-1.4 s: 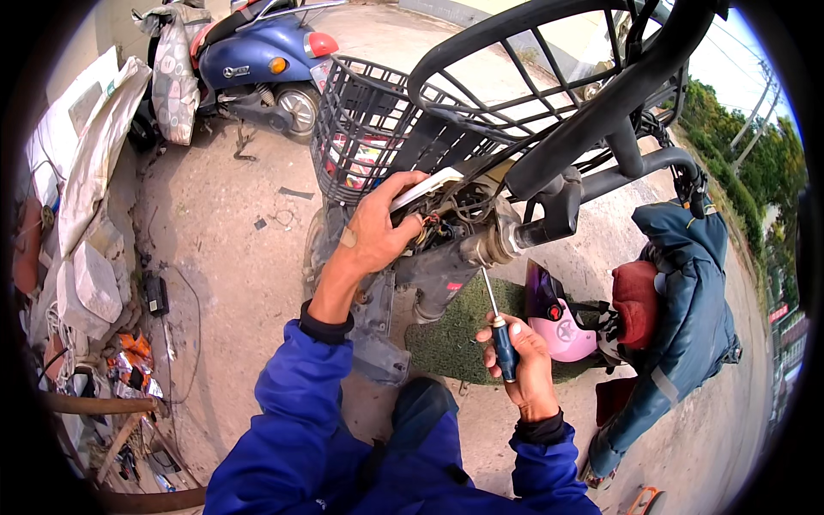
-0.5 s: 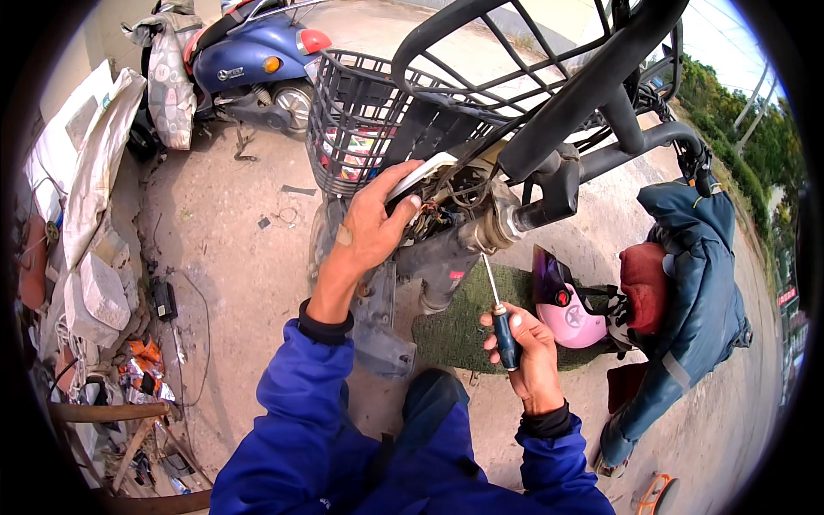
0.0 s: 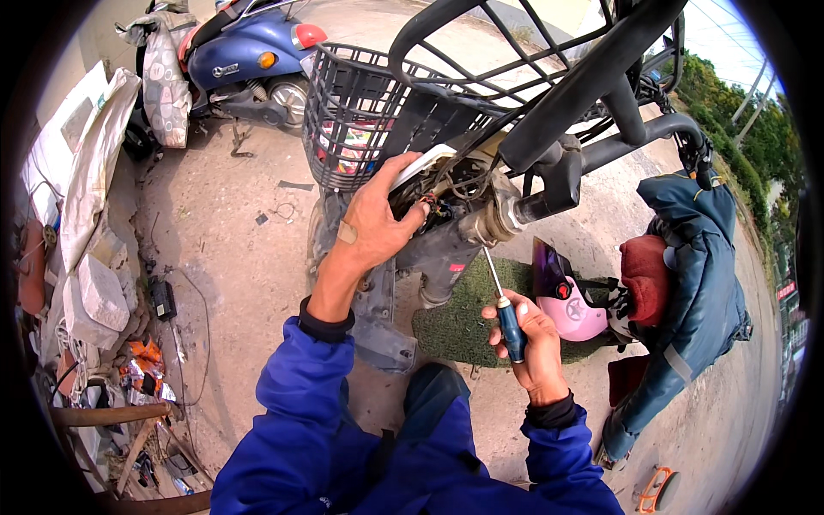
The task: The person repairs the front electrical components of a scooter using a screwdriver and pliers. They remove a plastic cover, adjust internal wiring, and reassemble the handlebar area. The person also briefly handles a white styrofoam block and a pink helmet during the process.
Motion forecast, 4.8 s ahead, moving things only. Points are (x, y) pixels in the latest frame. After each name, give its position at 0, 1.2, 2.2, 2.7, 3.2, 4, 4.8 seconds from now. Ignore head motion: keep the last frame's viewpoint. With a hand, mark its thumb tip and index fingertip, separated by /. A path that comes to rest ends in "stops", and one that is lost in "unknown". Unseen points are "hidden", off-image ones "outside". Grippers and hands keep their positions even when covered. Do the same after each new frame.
left hand: (424, 206)/(416, 157) (443, 197)/(425, 157) (437, 191)/(424, 158) (434, 196)/(417, 160) (434, 197)/(421, 158) (404, 178)/(413, 154) (403, 176)/(411, 153)
right hand: (520, 303)/(502, 293) (515, 330)/(523, 304) (526, 318)/(518, 302) (525, 332)/(522, 316) (535, 340)/(526, 323) (518, 340)/(515, 326) (530, 333)/(525, 318)

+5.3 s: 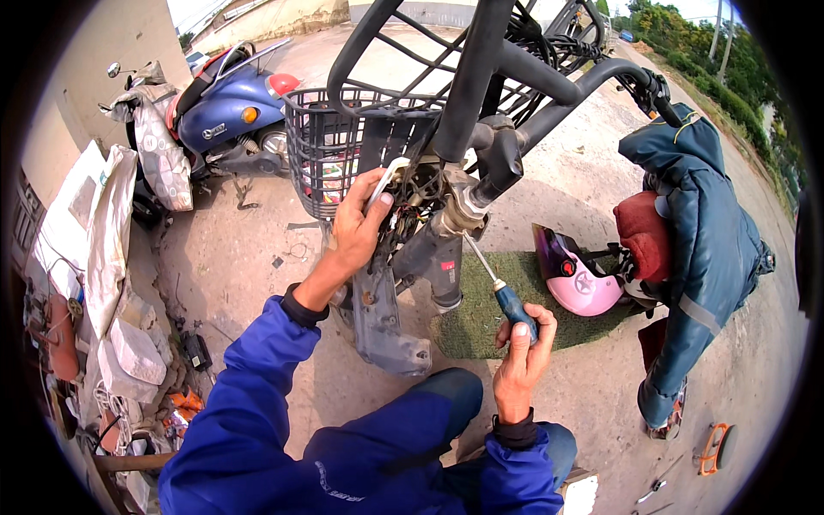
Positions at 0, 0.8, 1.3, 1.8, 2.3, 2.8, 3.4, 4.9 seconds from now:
blue-handled screwdriver: (500, 286) (498, 286) (499, 284) (494, 284) (497, 284) (494, 282) (522, 343) (609, 346)
white plastic scooter cover: (388, 179) (387, 178) (386, 177) (385, 175) (385, 175) (373, 172) (360, 157) (384, 185)
left hand: (387, 195)/(389, 174) (386, 196)/(387, 173) (385, 194)/(390, 171) (379, 184)/(397, 174) (381, 189)/(394, 172) (374, 184)/(384, 168) (363, 176)/(371, 158) (494, 322)/(490, 315)
right hand: (528, 322)/(523, 306) (530, 311)/(525, 300) (538, 312)/(529, 300) (520, 315)/(520, 302) (532, 307)/(523, 299) (528, 307)/(512, 297) (577, 391)/(566, 372) (645, 388)/(629, 377)

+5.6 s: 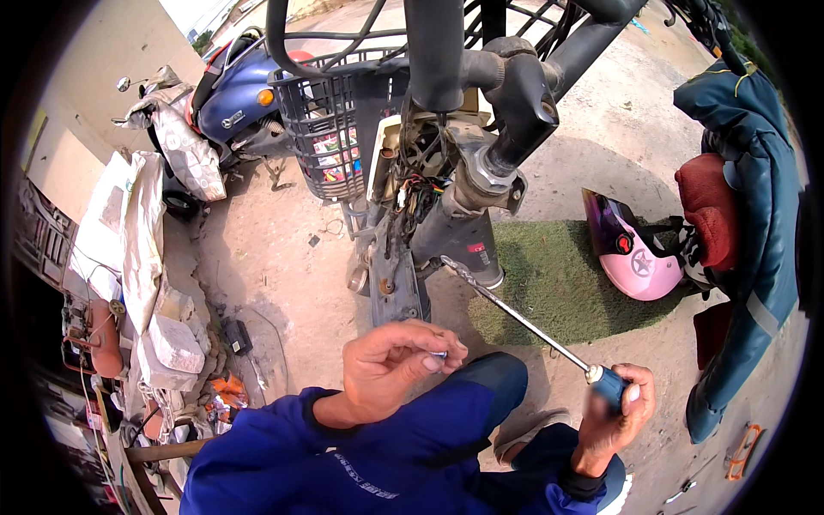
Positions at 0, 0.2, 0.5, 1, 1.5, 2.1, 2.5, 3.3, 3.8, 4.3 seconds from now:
blue-handled screwdriver: (566, 354) (543, 336) (529, 346) (503, 352) (465, 336) (492, 306) (488, 301) (483, 297) (463, 301) (464, 304)
small metal screw: (439, 354) (405, 234) (418, 232) (407, 220) (417, 176) hidden hidden hidden hidden hidden
left hand: (441, 363)/(448, 347) (395, 235)/(410, 225) (403, 229)/(421, 224) (400, 219)/(418, 214) (407, 175)/(418, 180) (407, 180)/(413, 164) (400, 182)/(412, 166) (399, 200)/(420, 179) (424, 190)/(429, 202) (426, 186)/(424, 201)
right hand: (642, 386)/(624, 370) (612, 385)/(595, 365) (588, 397)/(577, 376) (522, 411)/(544, 395) (458, 401)/(494, 373) (493, 374)/(527, 334) (496, 368)/(519, 331) (490, 360)/(514, 324) (485, 347)/(481, 323) (482, 357)/(493, 325)

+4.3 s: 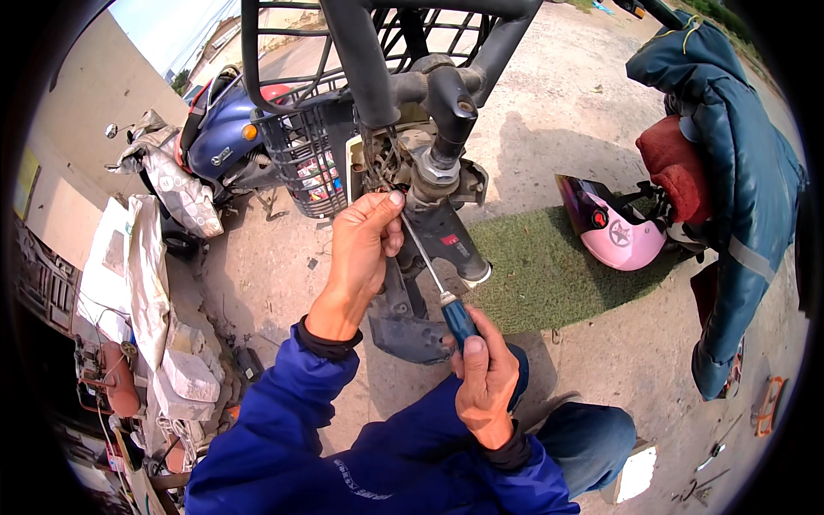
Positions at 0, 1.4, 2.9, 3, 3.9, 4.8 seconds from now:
left hand: (395, 193)/(396, 207) (401, 187)/(370, 154) (381, 181)/(361, 150) (380, 182)/(362, 151) (368, 183)/(366, 152) (358, 183)/(366, 150)
right hand: (466, 338)/(473, 308) (478, 303)/(457, 307) (440, 329)/(454, 294) (437, 331)/(449, 294) (435, 321)/(450, 286) (435, 319)/(441, 290)

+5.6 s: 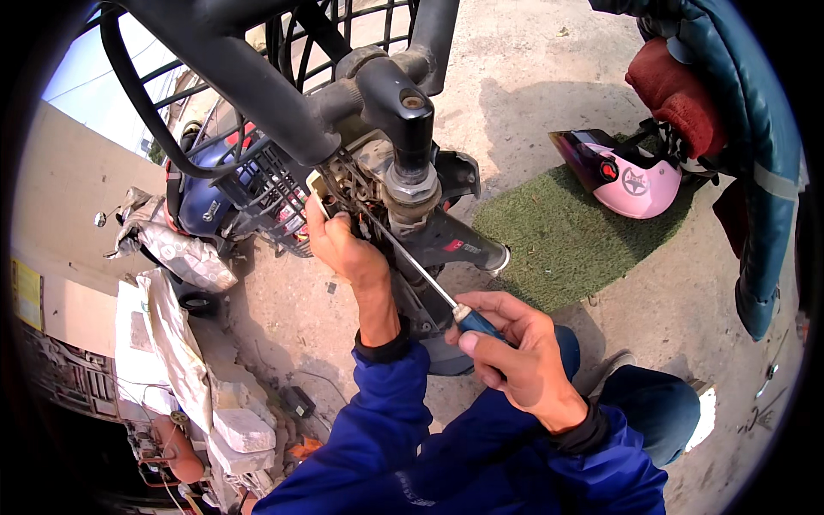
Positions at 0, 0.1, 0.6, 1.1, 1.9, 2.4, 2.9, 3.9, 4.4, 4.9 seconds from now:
blue-handled screwdriver: (451, 301) (446, 301) (466, 295) (469, 295) (463, 301) (454, 304) (467, 291) (471, 299) (477, 291) (470, 296)
white plastic scooter cover: (317, 193) (316, 197) (350, 182) (353, 181) (346, 183) (342, 185) (351, 180) stops
left hand: (338, 214)/(336, 177) (336, 214)/(333, 177) (357, 212)/(345, 180) (361, 209)/(343, 179) (350, 214)/(340, 180) (334, 209)/(336, 185) (349, 212)/(343, 182) stops
right hand: (469, 332)/(463, 295) (473, 337)/(463, 300) (493, 324)/(476, 297) (490, 322)/(481, 295) (478, 325)/(469, 295) (483, 342)/(474, 307) (485, 327)/(485, 287) (488, 326)/(479, 295) (482, 329)/(484, 289) (487, 319)/(474, 291)

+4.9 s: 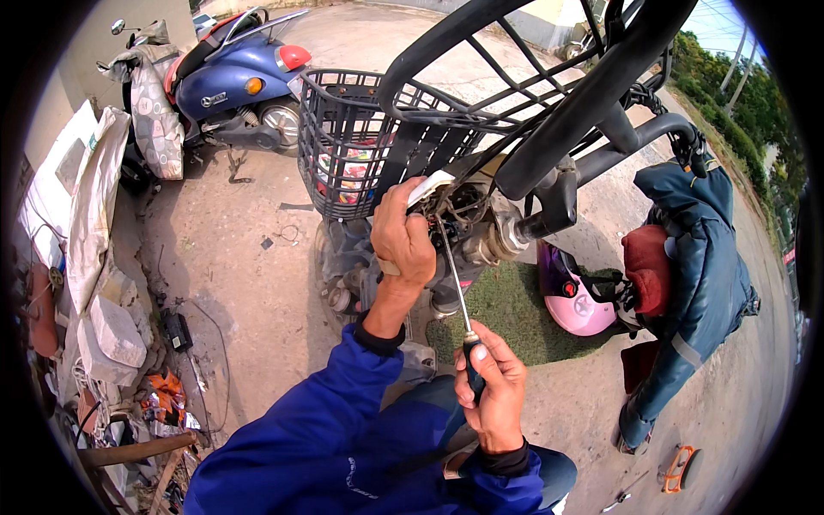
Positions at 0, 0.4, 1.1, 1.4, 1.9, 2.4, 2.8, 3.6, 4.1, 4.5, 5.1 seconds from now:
blue-handled screwdriver: (467, 326) (463, 325) (511, 343) (507, 316) (511, 306) (511, 305) (511, 302) (511, 304) (512, 304) (510, 303) (505, 302)
white plastic scooter cover: (429, 188) (427, 186) (419, 184) (431, 174) (429, 167) stops
left hand: (412, 211)/(418, 181) (413, 211)/(417, 180) (421, 197)/(422, 180) (437, 174)/(435, 187) (431, 167)/(435, 186) (432, 166)/(436, 183) (433, 167)/(438, 184) (435, 168)/(441, 181) (435, 169)/(442, 181) (433, 168)/(438, 184) (429, 168)/(434, 187)
right hand: (477, 347)/(468, 323) (477, 348)/(464, 324) (510, 376)/(524, 350) (508, 343)/(518, 317) (514, 331)/(521, 305) (511, 332)/(519, 306) (513, 328)/(520, 302) (513, 331)/(520, 306) (514, 330)/(520, 305) (510, 326)/(516, 302) (511, 319)/(512, 297)

